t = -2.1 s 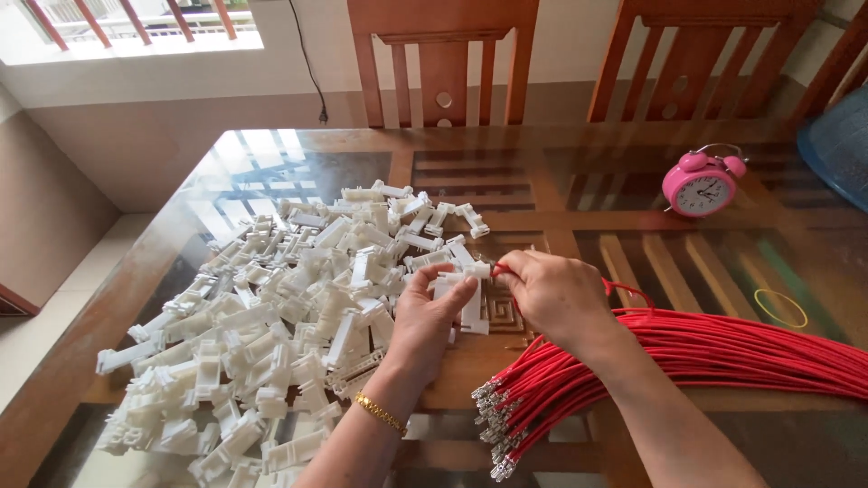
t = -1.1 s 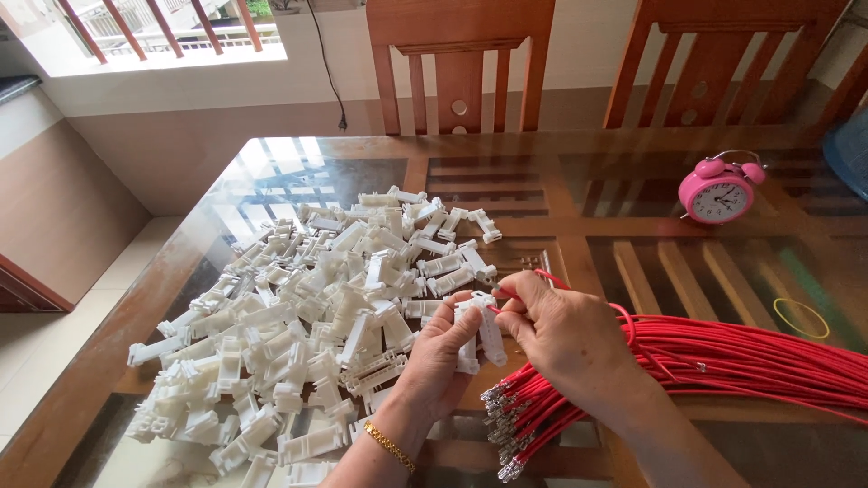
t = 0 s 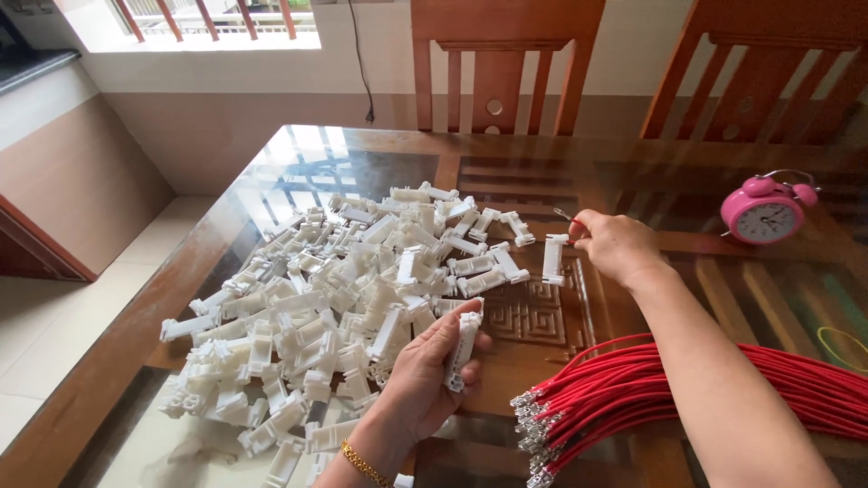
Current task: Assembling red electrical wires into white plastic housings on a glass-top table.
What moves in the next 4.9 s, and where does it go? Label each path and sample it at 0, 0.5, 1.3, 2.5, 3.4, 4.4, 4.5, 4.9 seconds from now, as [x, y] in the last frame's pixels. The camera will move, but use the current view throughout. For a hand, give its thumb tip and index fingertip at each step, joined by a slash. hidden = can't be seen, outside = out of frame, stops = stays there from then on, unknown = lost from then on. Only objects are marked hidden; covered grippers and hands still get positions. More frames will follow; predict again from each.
white plastic housing: [462, 350] [464, 356] [468, 363] [481, 374] [486, 374] [482, 370] [483, 371] [476, 367]
left hand: [456, 319]/[480, 300] [458, 323]/[478, 301] [466, 328]/[483, 307] [483, 340]/[496, 322] [486, 344]/[498, 324] [483, 341]/[491, 318] [485, 341]/[491, 320] [478, 335]/[483, 312]
right hand: [577, 240]/[577, 239] [572, 226]/[577, 216] [518, 347]/[514, 337] [516, 353]/[519, 362] [514, 353]/[514, 358] [513, 352]/[518, 356] stops

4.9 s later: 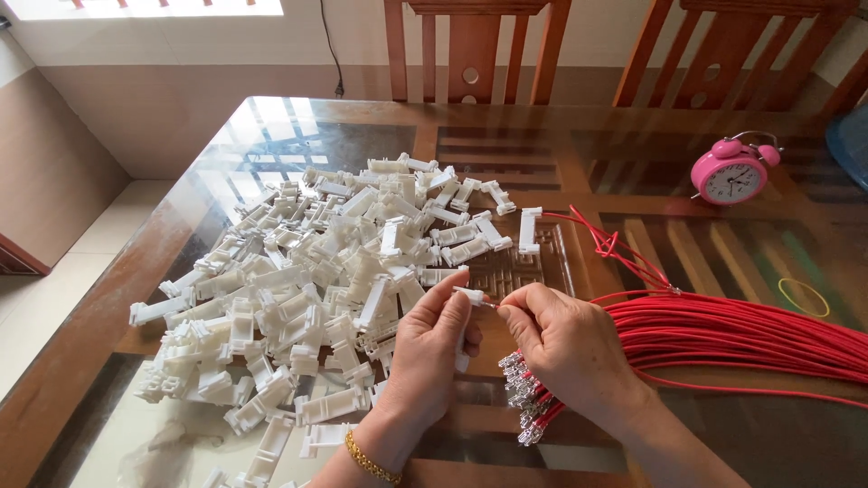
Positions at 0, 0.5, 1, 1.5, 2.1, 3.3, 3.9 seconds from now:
left hand: [467, 296]/[470, 274] [471, 302]/[479, 277] [471, 307]/[479, 279] [479, 305]/[484, 277] [477, 307]/[486, 284] [461, 292]/[470, 277] [465, 296]/[472, 282]

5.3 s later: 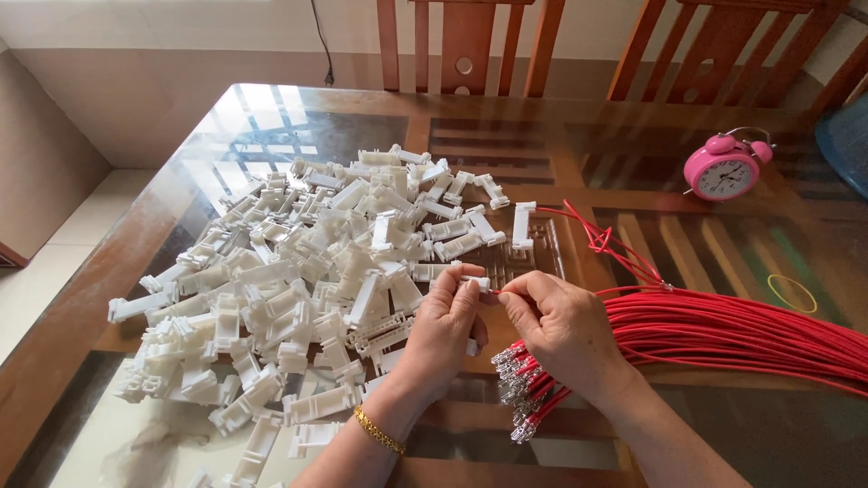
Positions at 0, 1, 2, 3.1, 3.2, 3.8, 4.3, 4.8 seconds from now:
right hand: [503, 292]/[508, 301] [513, 299]/[513, 304] [519, 291]/[518, 293] [521, 283]/[531, 297] [524, 283]/[529, 293] [519, 284]/[526, 298] [510, 289]/[521, 298] [508, 294]/[517, 302]

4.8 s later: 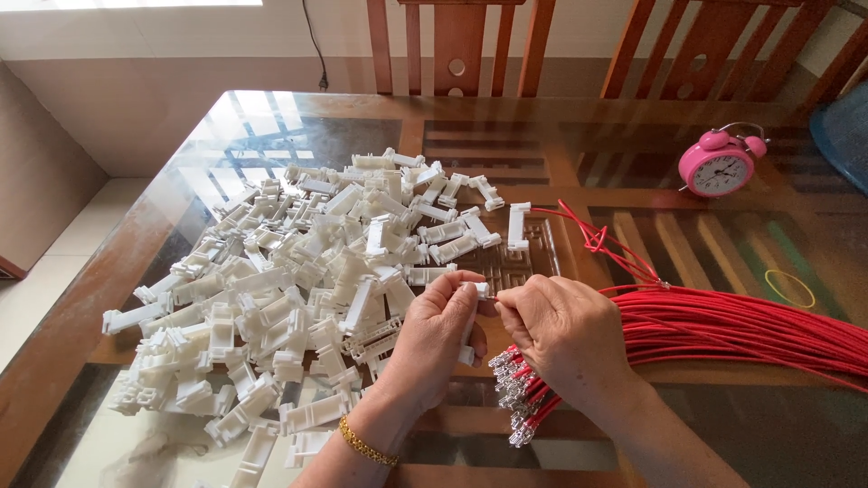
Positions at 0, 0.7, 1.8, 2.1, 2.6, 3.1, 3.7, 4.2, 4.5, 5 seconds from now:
white plastic housing with knotted red wire: [518, 225] [518, 225] [518, 225] [518, 225] [518, 225] [518, 225] [518, 225] [514, 227] [508, 203] [454, 283]
white plastic housing: [471, 323] [466, 316] [464, 303] [457, 301] [457, 311] [453, 318] [461, 319] [460, 320] [463, 320] [453, 330]
long red wire with metal terminal: [494, 300] [497, 297] [497, 284] [490, 287] [489, 293] [483, 298] [535, 296] [536, 298] [535, 296] [501, 306]
left hand: [476, 285]/[485, 288] [466, 278]/[485, 270] [457, 284]/[466, 273] [447, 282]/[458, 269] [453, 280]/[466, 273] [451, 275]/[469, 282] [462, 287]/[472, 282] [456, 287]/[469, 282] [457, 288]/[474, 281] [409, 270]/[470, 284]
right hand: [503, 299]/[512, 306] [500, 305]/[506, 300] [505, 288]/[512, 291] [497, 295]/[504, 297] [497, 297]/[505, 299] [493, 301]/[502, 308] [558, 236]/[552, 230] [542, 213]/[544, 202] [537, 196]/[540, 193] [480, 267]/[473, 260]

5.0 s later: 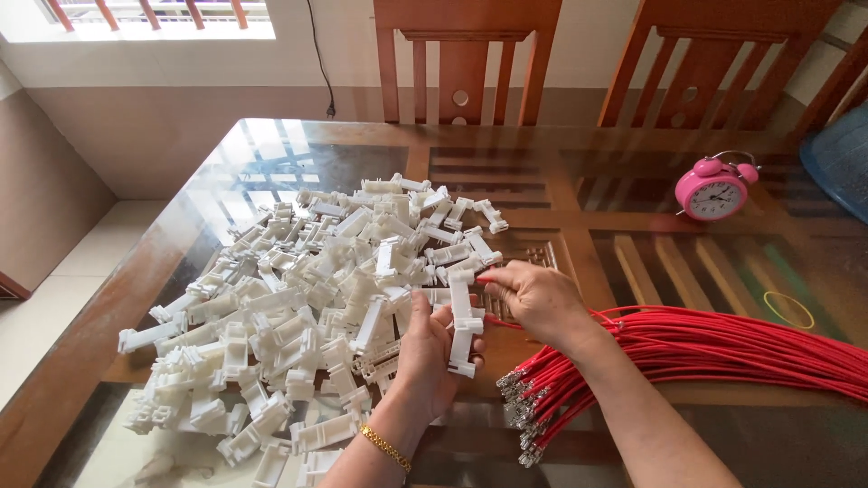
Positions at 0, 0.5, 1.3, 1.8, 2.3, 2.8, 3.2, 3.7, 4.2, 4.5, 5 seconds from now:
white plastic housing with knotted red wire: [462, 301] [463, 330] [468, 329] [465, 326] [467, 322] [464, 330] [463, 330] [455, 334] stops
white plastic housing: [461, 347] [460, 351] [452, 334] [476, 317] [458, 326] [453, 328] [447, 327] [465, 335] stops
long red wire with metal terminal: [507, 324] [501, 321] [491, 315] [501, 315] [497, 310] [486, 311] [485, 306] hidden hidden hidden hidden
left hand: [418, 289]/[477, 303] [456, 297]/[474, 298] [454, 300]/[467, 293] [448, 291]/[469, 296] [448, 287]/[461, 288] [453, 297]/[460, 296] [447, 296]/[457, 290] [440, 302]/[448, 296] [441, 303]/[452, 296] stops
right hand: [487, 286]/[480, 280] [486, 310]/[470, 290] [488, 309]/[480, 300] [496, 295]/[497, 301] [507, 297]/[515, 305] [498, 307]/[508, 318] [504, 313]/[502, 313] [499, 326]/[485, 309] [505, 319]/[485, 311] [510, 319]/[488, 312] [513, 324]/[485, 312]

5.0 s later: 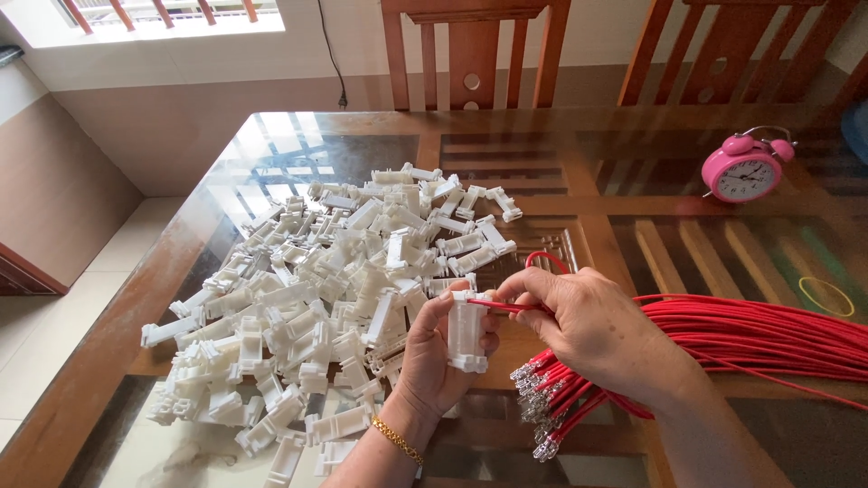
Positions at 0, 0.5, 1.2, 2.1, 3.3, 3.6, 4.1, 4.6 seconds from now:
white plastic housing with knotted red wire: [465, 331] [466, 328] [521, 241] [552, 176] [565, 218] stops
white plastic housing: [479, 328] [479, 323] [512, 232] [501, 263] stops
long red wire with metal terminal: hidden [503, 304] [545, 223] [633, 265] stops
left hand: [455, 298]/[466, 286] [455, 295]/[465, 286] [466, 300]/[481, 283] [468, 303]/[480, 289] [463, 325]/[471, 287] [455, 399]/[458, 373] [469, 449]/[474, 415] [500, 482]/[504, 449]
right hand: [523, 318]/[495, 306] [520, 304]/[506, 304] [556, 217]/[549, 222] [602, 166]/[594, 160] [557, 330]/[551, 326] [563, 343]/[566, 338] [555, 373]/[558, 368] [555, 378]/[557, 377]

